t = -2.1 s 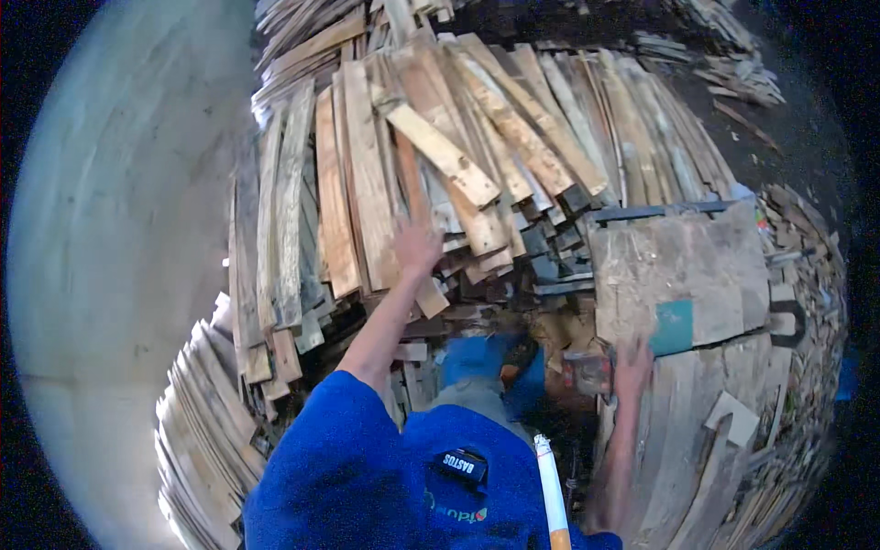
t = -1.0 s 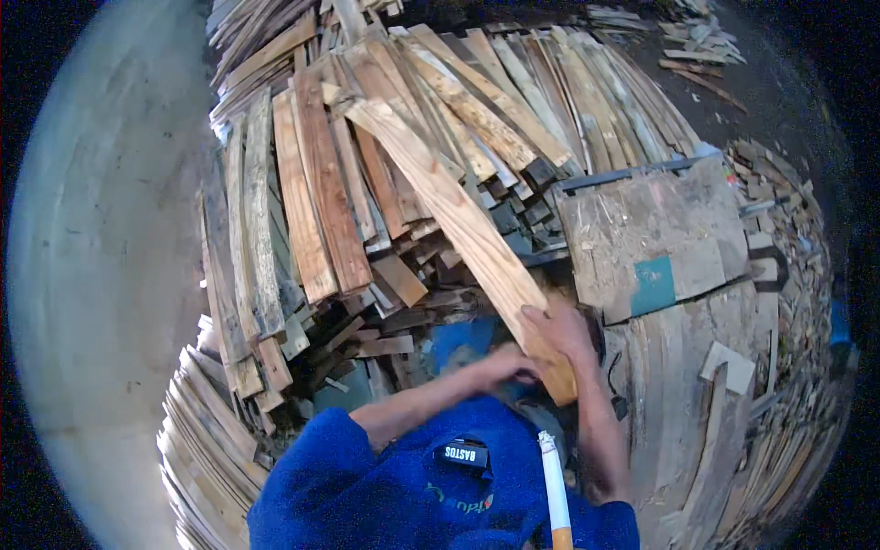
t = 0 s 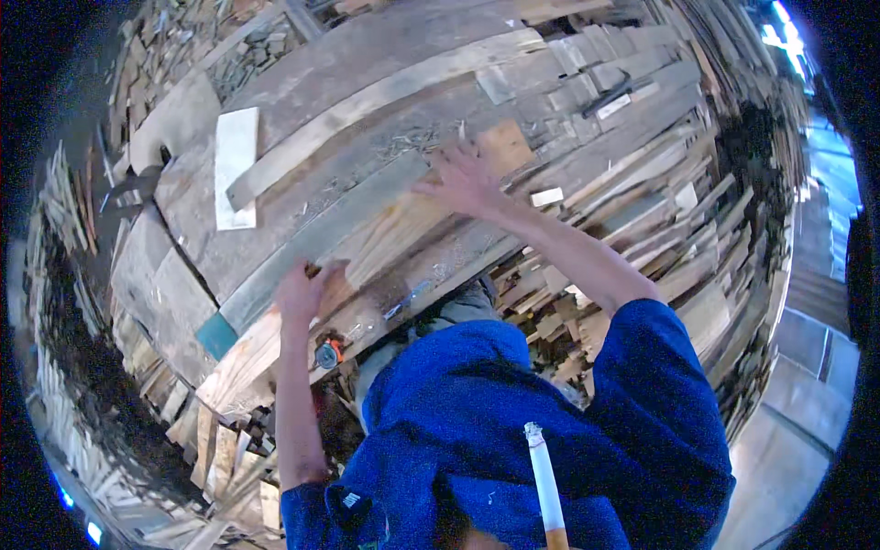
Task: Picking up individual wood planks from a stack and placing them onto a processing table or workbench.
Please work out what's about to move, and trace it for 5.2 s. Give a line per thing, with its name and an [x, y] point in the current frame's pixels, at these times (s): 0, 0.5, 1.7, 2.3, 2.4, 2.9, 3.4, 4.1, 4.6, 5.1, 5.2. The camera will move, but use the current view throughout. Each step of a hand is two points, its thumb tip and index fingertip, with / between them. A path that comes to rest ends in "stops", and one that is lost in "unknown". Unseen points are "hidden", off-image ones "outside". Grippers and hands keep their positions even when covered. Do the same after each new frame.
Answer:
pale pine plank with wavy grain: [369, 247] [384, 212] [422, 193] [428, 190] [429, 191] [429, 191] [410, 217] [365, 276] [345, 248] [364, 263] [365, 268]
sliding wooden saw tabletop: [371, 172] [371, 172] [371, 172] [371, 172] [371, 172] [371, 172] [371, 172] [371, 172] [348, 167] stops
left hand: [334, 266]/[310, 274] [373, 218]/[346, 229] [372, 218]/[344, 221] [372, 215]/[344, 225] [374, 215]/[345, 224] [368, 215]/[345, 215] [384, 233]/[363, 229] [412, 258]/[373, 243] [392, 230]/[350, 214] stops
right hand: [417, 190]/[436, 156] [452, 158]/[475, 132] [455, 149]/[472, 136] [461, 145]/[475, 135] [462, 144]/[475, 135] [462, 145]/[475, 132] [485, 153]/[491, 143] [474, 205]/[480, 183] [445, 173]/[458, 152] stops

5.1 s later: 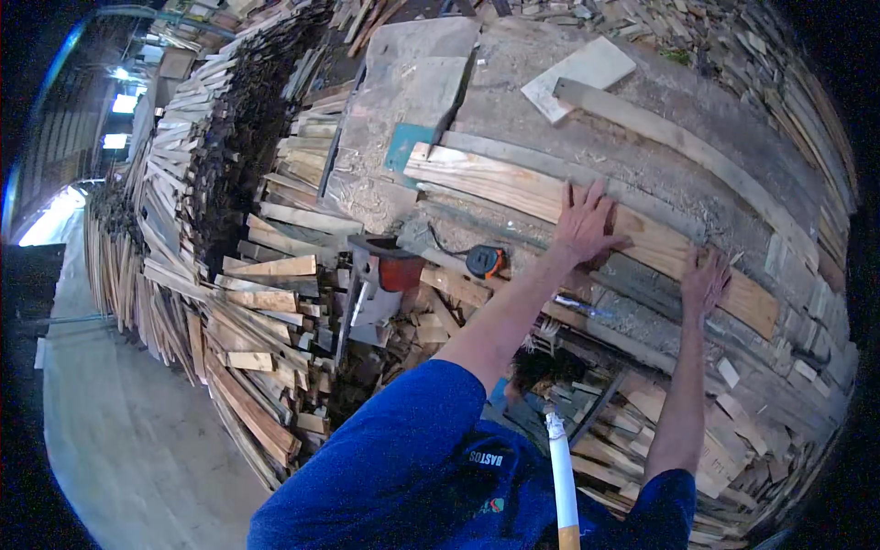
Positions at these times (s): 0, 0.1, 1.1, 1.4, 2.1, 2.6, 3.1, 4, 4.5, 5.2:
pale pine plank with wavy grain: [605, 223] [602, 225] [608, 221] [600, 226] [608, 244] [615, 245] [629, 247] [512, 234] [563, 247] hidden
small pale pine offcut: hidden hidden [414, 166] [414, 166] [426, 168] [426, 318] hidden hidden hidden hidden
left hand: [629, 243]/[610, 194] [628, 243]/[608, 194] [632, 238]/[612, 196] [595, 210]/[578, 180] [432, 182]/[410, 182] [420, 325]/[429, 332] unknown
right hand: [695, 248]/[713, 246] [693, 248]/[712, 246] [699, 242]/[716, 239] [702, 242]/[716, 240] [708, 246]/[718, 241] [702, 255]/[713, 246] [700, 255]/[712, 256] [671, 375]/[679, 360] [679, 405]/[662, 401] [346, 220]/[358, 205]

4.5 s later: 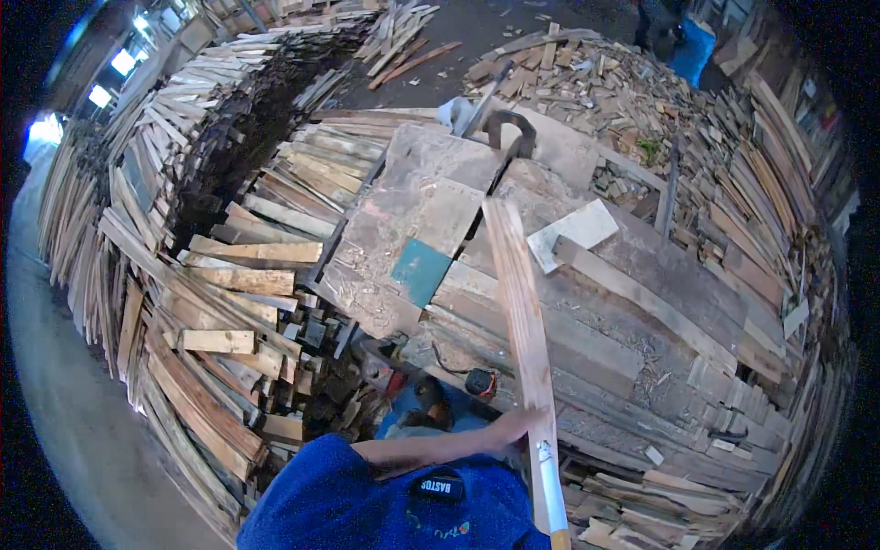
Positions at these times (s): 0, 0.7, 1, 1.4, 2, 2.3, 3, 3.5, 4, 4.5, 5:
reddish-brown plank: hidden [194, 396] [194, 396] [189, 387] [237, 382] [265, 389] [528, 369] [615, 358] stops
left hand: [543, 402]/[538, 405] [302, 392]/[305, 392] [252, 412]/[239, 418] [265, 429]/[239, 424] [345, 413]/[353, 405] [392, 438]/[407, 431] [467, 345]/[453, 325] [583, 344]/[568, 322] [578, 343]/[566, 322] [577, 344]/[563, 329] [570, 337]/[557, 322]
right hand: [592, 476]/[580, 471] [375, 312]/[383, 297] [381, 346]/[391, 332] [384, 339]/[396, 332] [322, 373]/[337, 357] [333, 381]/[357, 377] [562, 371]/[573, 373] [642, 369]/[659, 366] stops

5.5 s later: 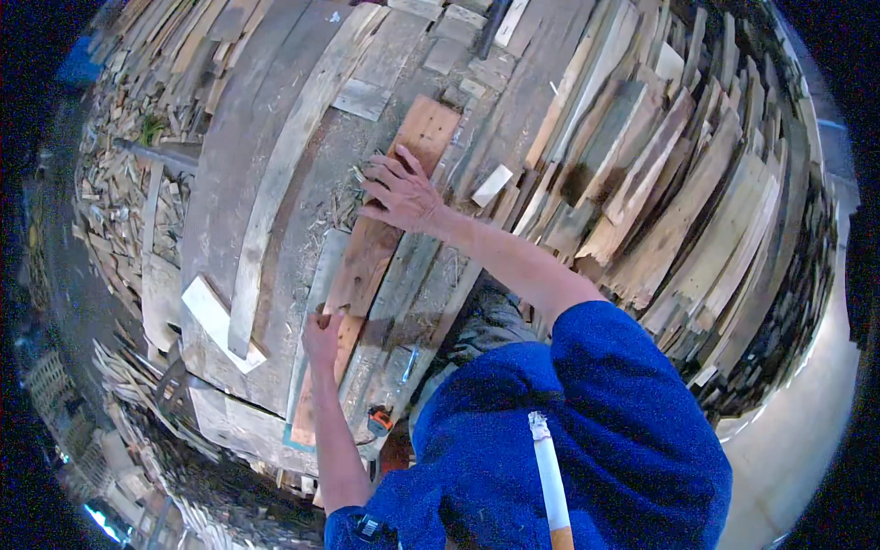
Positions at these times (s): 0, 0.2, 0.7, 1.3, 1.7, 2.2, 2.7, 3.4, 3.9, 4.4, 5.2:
reddish-brown plank: [363, 264] [361, 276] [368, 283] [374, 304] [359, 301] [348, 296] [344, 296] [353, 289] [369, 279] [390, 283] [388, 278]
sliding wooden saw tabletop: [314, 206] [314, 206] [314, 206] [314, 206] [311, 247] [296, 245] [293, 249] [299, 253] [308, 279] [300, 294] [300, 294]
left hand: [342, 312]/[328, 323] [345, 310]/[331, 321] [353, 318]/[326, 318] [371, 308]/[338, 309] [366, 306]/[330, 307] [360, 304]/[325, 304] [358, 307]/[321, 306] [359, 306]/[324, 308] [308, 407]/[305, 406] [321, 436]/[327, 444] [162, 531]/[149, 532]
right hand: [365, 212]/[368, 185] [367, 209]/[369, 184] [373, 201]/[380, 178] [394, 183]/[394, 161] [393, 184]/[401, 157] [392, 184]/[403, 151] [395, 189]/[407, 159] [392, 188]/[403, 153] [402, 174]/[412, 154] [407, 172]/[412, 148] [410, 173]/[413, 144]

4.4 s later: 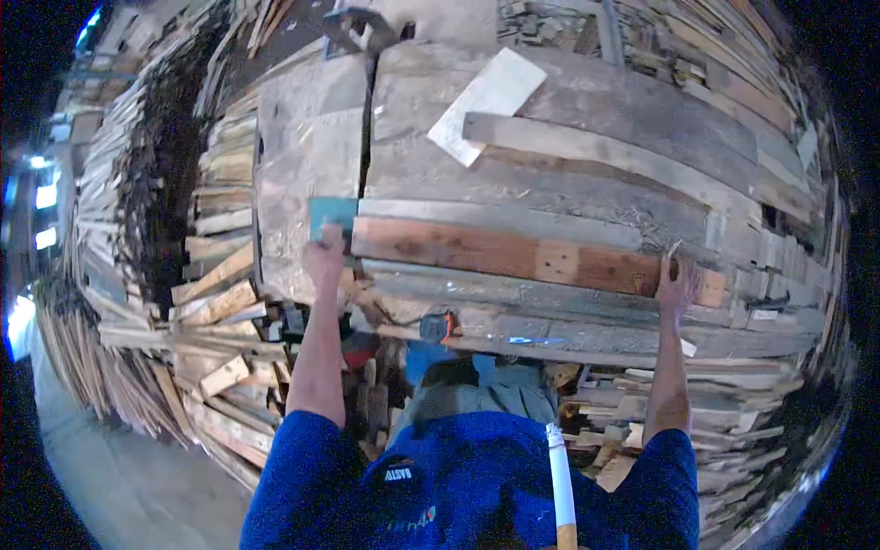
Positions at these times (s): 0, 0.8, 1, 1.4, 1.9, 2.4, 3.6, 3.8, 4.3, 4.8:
reddish-brown plank: [543, 258] [548, 256] [544, 259] [519, 283] [44, 258] hidden hidden hidden hidden hidden
whitish weathered plank with nail holes: hidden hidden hidden hidden hidden hidden [284, 396] [293, 386] [424, 366] [559, 258]
left hand: [341, 237]/[325, 245] outside [369, 224]/[357, 204] [355, 324]/[344, 318] [360, 306]/[347, 297] [280, 379]/[275, 382] [407, 386]/[406, 367] [376, 427]/[390, 410] [349, 371]/[333, 349] [534, 242]/[507, 228]
right hand: [665, 259]/[679, 257] [661, 260]/[677, 255] [661, 270]/[672, 262] [611, 353]/[623, 342] unknown

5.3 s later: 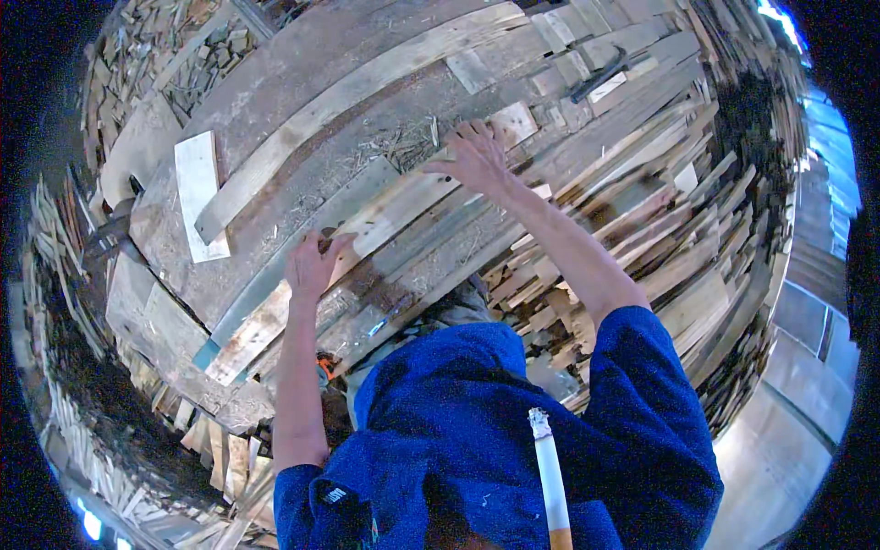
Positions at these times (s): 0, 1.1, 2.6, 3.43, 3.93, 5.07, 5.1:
whitish weathered plank with nail holes: [364, 234] [367, 236] [348, 262] [354, 248] [354, 244] [359, 240] [361, 237]
sliding wooden saw tabletop: [341, 158] [341, 158] [324, 191] [317, 165] [316, 163] [319, 184] [319, 184]
left hand: [347, 240]/[323, 245] [354, 241]/[329, 246] [378, 250]/[345, 233] [370, 246]/[335, 228] [372, 247]/[336, 228] [241, 372]/[232, 369] [239, 370]/[230, 366]
right hand: [426, 171]/[449, 140] [431, 174]/[454, 147] [427, 191]/[438, 164] [413, 196]/[432, 174] [414, 187]/[432, 167] [435, 168]/[446, 155] [438, 169]/[449, 156]

